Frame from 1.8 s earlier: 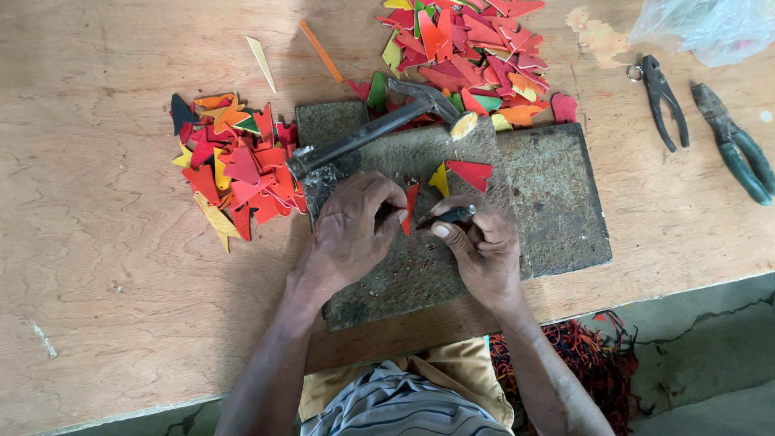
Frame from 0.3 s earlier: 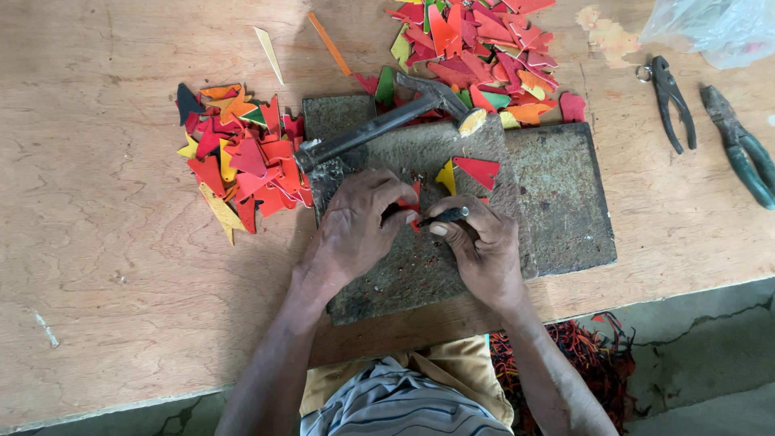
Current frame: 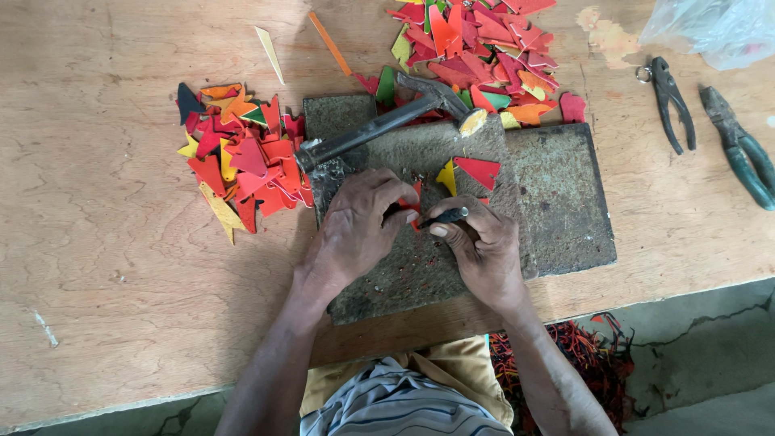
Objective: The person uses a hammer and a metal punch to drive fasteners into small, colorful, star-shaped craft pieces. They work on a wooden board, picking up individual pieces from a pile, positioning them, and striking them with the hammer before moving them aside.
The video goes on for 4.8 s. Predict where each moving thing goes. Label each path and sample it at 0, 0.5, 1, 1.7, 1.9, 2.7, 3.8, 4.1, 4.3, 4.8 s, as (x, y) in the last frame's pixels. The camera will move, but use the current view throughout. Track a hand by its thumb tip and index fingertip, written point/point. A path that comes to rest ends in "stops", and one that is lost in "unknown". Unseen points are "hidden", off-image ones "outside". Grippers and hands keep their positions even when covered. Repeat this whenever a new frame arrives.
claw hammer with dark handle: (397, 117) (397, 117) (397, 117) (397, 117) (400, 114) (364, 86) (378, 217) (366, 225) (333, 123) (298, 163)
dark metal punch: (444, 217) (436, 225) (435, 224) (432, 226) (433, 225) stops
left hand: (415, 216)/(410, 201) (414, 215)/(410, 199) (411, 215)/(410, 200) (407, 152)/(397, 123) (397, 130)/(374, 110) (331, 109)/(334, 77) (314, 213)/(367, 191) (296, 223)/(342, 187) (261, 230)/(297, 178) (262, 235)/(284, 190)
right hand: (432, 226)/(436, 217) (431, 228)/(427, 221) (437, 227)/(424, 220) (451, 236)/(421, 221) (452, 234)/(422, 222) (442, 230)/(427, 223) (433, 222)/(429, 217) (430, 228)/(426, 225) stops

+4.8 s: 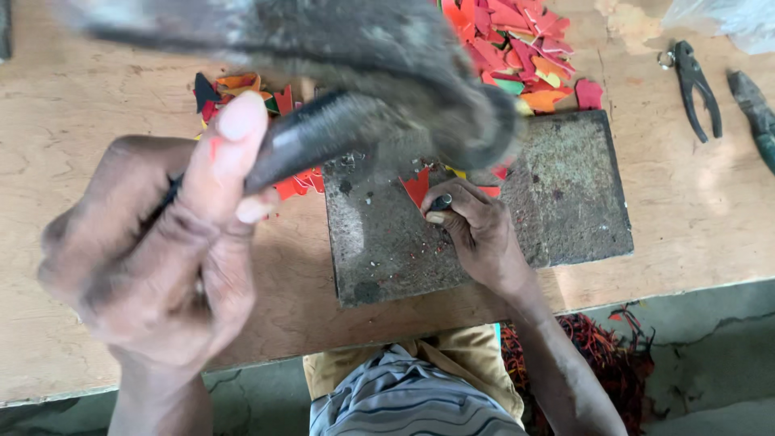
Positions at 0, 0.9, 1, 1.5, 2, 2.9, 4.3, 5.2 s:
claw hammer with dark handle: (297, 136) (409, 103) (418, 120) (415, 127) stops
dark metal punch: (441, 203) (456, 192) (461, 189) (463, 187) (502, 170) (536, 178) (555, 180) (544, 182)
orange-red notched triangular piece: (417, 188) (417, 188) (417, 188) (418, 178) (422, 178) hidden (292, 139) (292, 139)
small orange-red triangular piece: (489, 191) (489, 191) (489, 191) (489, 191) (489, 191) (489, 191) (463, 190) hidden
left hand: (263, 206)/(283, 161) (406, 120)/(398, 100) (418, 126)/(409, 106) (429, 180)/(430, 153) (430, 179)/(433, 167) (300, 134)/(295, 108) (451, 198)/(466, 179) (487, 174)/(508, 142)
right hand: (438, 213)/(429, 206) (447, 199)/(444, 193) (452, 197)/(448, 190) (451, 195)/(451, 185) (497, 172)/(489, 167) (538, 180)/(533, 170) (563, 182)/(549, 175) (545, 185)/(536, 174)

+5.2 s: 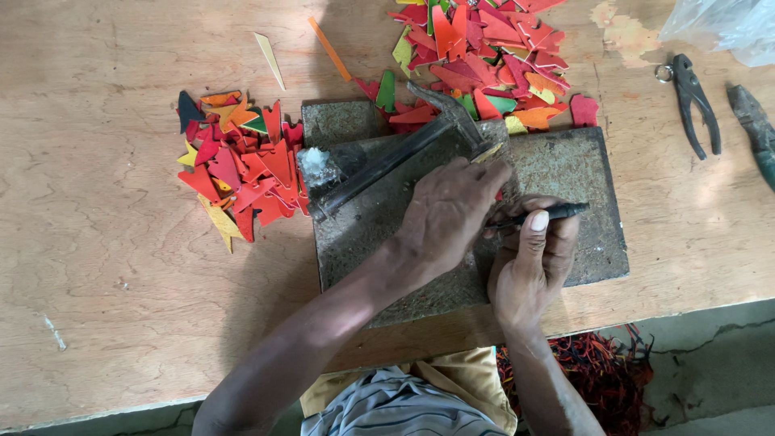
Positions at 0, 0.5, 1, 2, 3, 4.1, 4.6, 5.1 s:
dark metal punch: (541, 216) (481, 224) (451, 207) (437, 196) (430, 196) (438, 197) stops
crimson notched triangular piece: (499, 194) (403, 219) (344, 200) (242, 167) stops
left hand: (483, 200)/(505, 170) (404, 229)/(394, 198) (258, 203)/(225, 152) (393, 268)/(400, 207) (386, 273)/(397, 209) (390, 274)/(402, 212) (393, 275)/(406, 214) (386, 272)/(396, 206)
right hand: (542, 219)/(533, 207) (472, 227)/(469, 217) (439, 220)/(440, 217) (430, 213)/(432, 201) (424, 214)/(424, 200) (427, 214)/(434, 203) (432, 213)/(441, 201) (428, 214)/(435, 199)

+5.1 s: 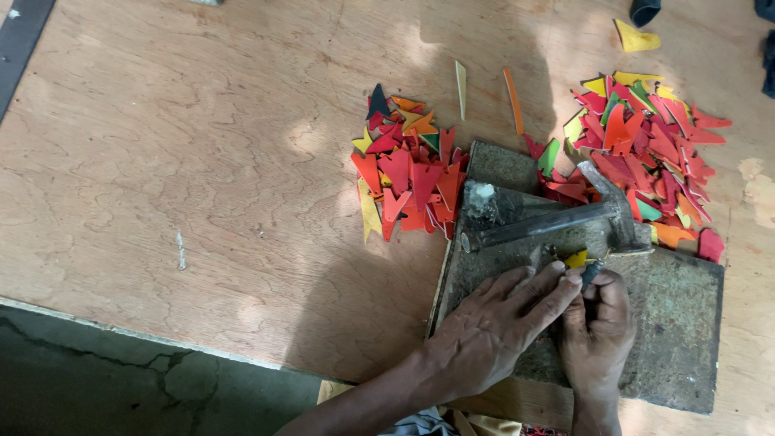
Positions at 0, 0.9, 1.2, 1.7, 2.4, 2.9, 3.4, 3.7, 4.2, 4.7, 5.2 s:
dark metal punch: (589, 274) (674, 230) (703, 215) (705, 211) (724, 218) (736, 232) (715, 233) outside (619, 270) (630, 272) (657, 275)
handful of colorful craft pieces: hidden hidden hidden (650, 146) (667, 167) (677, 146) (672, 146) (719, 169) (577, 262) (588, 274) (595, 269)
left hand: (526, 326)/(575, 274) (672, 239)/(689, 206) (654, 214)/(665, 173) (646, 208)/(681, 178) (653, 182)/(672, 173) (652, 147)/(687, 131) (644, 128)/(695, 107) (666, 158)/(725, 135) (576, 287)/(612, 255) (602, 308)/(620, 237) (578, 283)/(607, 247)
right hand: (567, 285)/(578, 274) (690, 249)/(691, 232) (690, 224)/(695, 231) (693, 218)/(690, 220) (711, 220)/(709, 217) (720, 238)/(714, 233) (701, 236)/(689, 239) outside/(761, 256) (615, 276)/(623, 254) (620, 273)/(625, 258) (640, 269)/(648, 268)

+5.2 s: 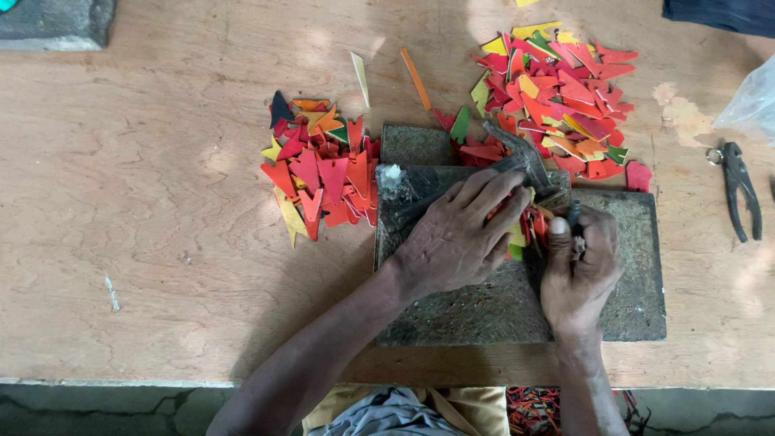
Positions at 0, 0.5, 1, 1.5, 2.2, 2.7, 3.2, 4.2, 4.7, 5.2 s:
dark metal punch: (573, 218) (534, 230) (576, 221) (534, 233) (548, 229) (543, 231) (554, 242) (550, 267) (575, 253) (563, 234)
handful of colorful craft pieces: (523, 224) (522, 210) (515, 211) (519, 199) stops
long orange-red piece: hidden hidden (486, 233) (489, 247) (493, 263) (493, 271) (493, 271) (494, 276) (403, 233) (309, 188)
left hand: (504, 242)/(521, 201) (513, 255)/(506, 224) (503, 225)/(507, 195) (501, 241)/(499, 219) (482, 265)/(505, 251) (486, 254)/(504, 241) (486, 272)/(510, 247) (484, 268)/(512, 253) (388, 226)/(421, 215) (482, 220)/(482, 203)
right hand: (557, 215)/(565, 213) (524, 230)/(534, 216) (560, 221)/(567, 226) (528, 235)/(528, 233) (537, 232)/(535, 226) (531, 234)/(528, 232) (539, 246)/(542, 238) (537, 271)/(541, 260) (566, 252)/(563, 245) (554, 234)/(552, 228)

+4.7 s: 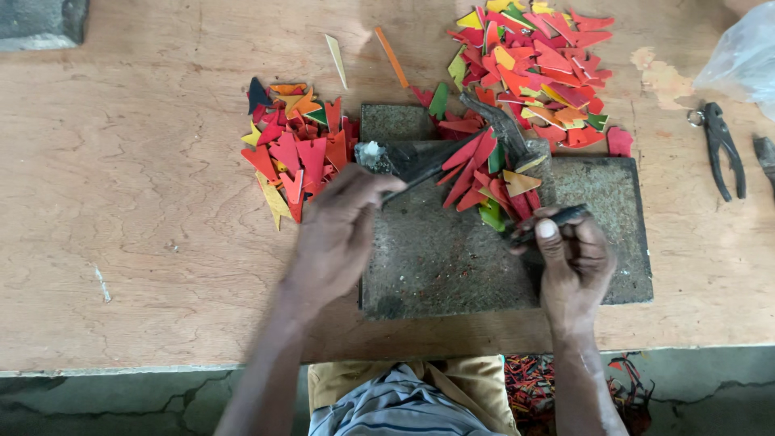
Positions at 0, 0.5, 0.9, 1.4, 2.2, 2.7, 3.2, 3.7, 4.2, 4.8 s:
dark metal punch: (552, 223) (541, 205) (538, 205) (541, 209) (545, 207) (539, 206) (537, 207) (541, 206) (515, 235) (504, 236)
long orange-red piece: (387, 214) (292, 175) (292, 175) (292, 175) hidden hidden hidden hidden hidden hidden
pinkish-red notched piece: (461, 154) (461, 154) (472, 144) (400, 177) (300, 175) stops
red-orange tapered piece: hidden hidden hidden hidden hidden hidden (500, 161) (485, 234) (478, 228) (469, 225)
left hand: (369, 206)/(398, 193) (461, 197)/(460, 180) (474, 181)/(478, 167) (375, 176)/(388, 161) (500, 198)/(500, 167) (497, 197)/(506, 157) (490, 169)/(493, 154) (485, 234)/(481, 215) (474, 225)/(482, 205) (464, 219)/(471, 201)
right hand: (544, 223)/(541, 216) (532, 207)/(530, 201) (524, 209)/(525, 205) (530, 210)/(528, 206) (537, 208)/(533, 201) (531, 205)/(528, 200) (528, 209)/(526, 201) (528, 208)/(530, 201) (502, 239)/(508, 231) (489, 243)/(494, 236)

